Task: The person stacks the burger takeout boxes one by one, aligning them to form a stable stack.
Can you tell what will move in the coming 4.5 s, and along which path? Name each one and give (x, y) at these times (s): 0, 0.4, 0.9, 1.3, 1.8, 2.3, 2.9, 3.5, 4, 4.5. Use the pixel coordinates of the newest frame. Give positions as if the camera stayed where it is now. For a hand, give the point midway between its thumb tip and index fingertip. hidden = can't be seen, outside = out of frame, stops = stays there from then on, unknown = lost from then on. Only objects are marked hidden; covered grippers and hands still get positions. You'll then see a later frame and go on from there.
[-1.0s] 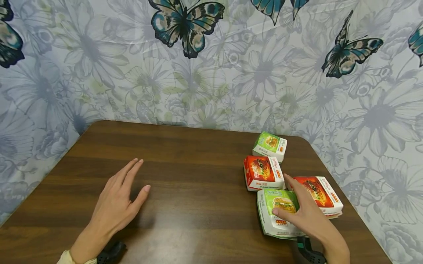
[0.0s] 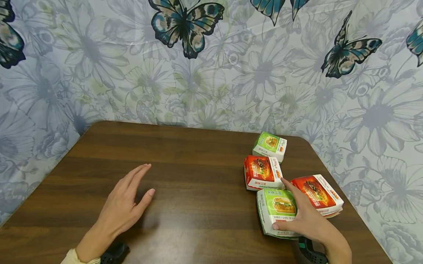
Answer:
green and white burger box: (280, 211) (280, 210) (280, 211) (279, 210) (278, 209) (280, 208) (280, 206) (280, 199) (281, 195) (281, 191)
left hand: (150, 179) (152, 180) (153, 181) (155, 182) (156, 184) stops
right hand: (277, 201) (274, 204) (273, 205) (272, 205) (271, 205) (273, 204) (273, 202) (273, 195) (274, 191) (275, 189)

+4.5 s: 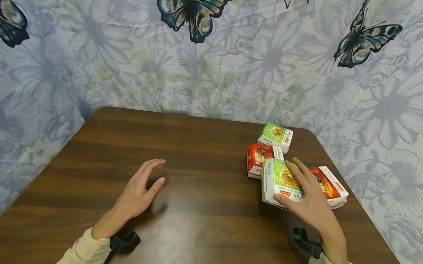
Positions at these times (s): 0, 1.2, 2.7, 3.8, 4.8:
green and white burger box: (286, 183) (278, 180) (266, 180) (258, 180) (252, 182)
right hand: (280, 180) (274, 179) (262, 180) (253, 180) (245, 180)

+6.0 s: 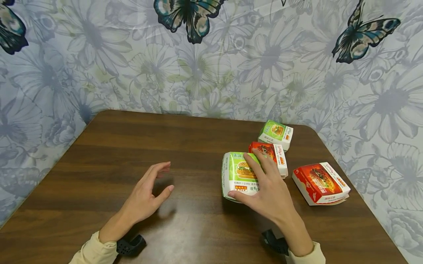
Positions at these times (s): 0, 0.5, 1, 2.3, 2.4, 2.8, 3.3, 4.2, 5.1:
green and white burger box: (244, 176) (240, 177) (236, 178) (220, 183) (219, 184) (217, 186) (216, 188) (209, 192) (207, 194)
left hand: (170, 176) (172, 179) (173, 181) (176, 182) (176, 182) (177, 183) (178, 185) (182, 190) (189, 195)
right hand: (237, 175) (232, 176) (227, 177) (211, 180) (210, 181) (208, 183) (206, 184) (199, 188) (197, 190)

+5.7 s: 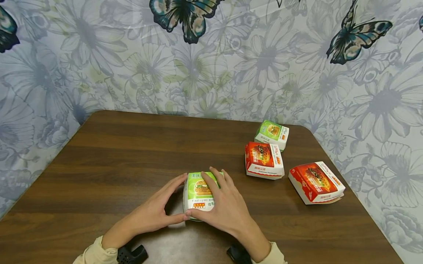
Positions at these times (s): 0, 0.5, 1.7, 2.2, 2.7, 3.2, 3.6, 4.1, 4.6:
right hand: (193, 192) (194, 192) (202, 186) (206, 183) (206, 181) (209, 178) (212, 176) (217, 174) (222, 173)

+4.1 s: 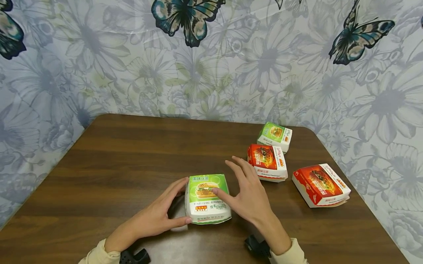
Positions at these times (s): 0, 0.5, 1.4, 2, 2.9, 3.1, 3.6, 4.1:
right hand: (219, 176) (224, 175) (230, 171) (237, 168) (242, 165) (244, 165) (247, 163) (250, 162)

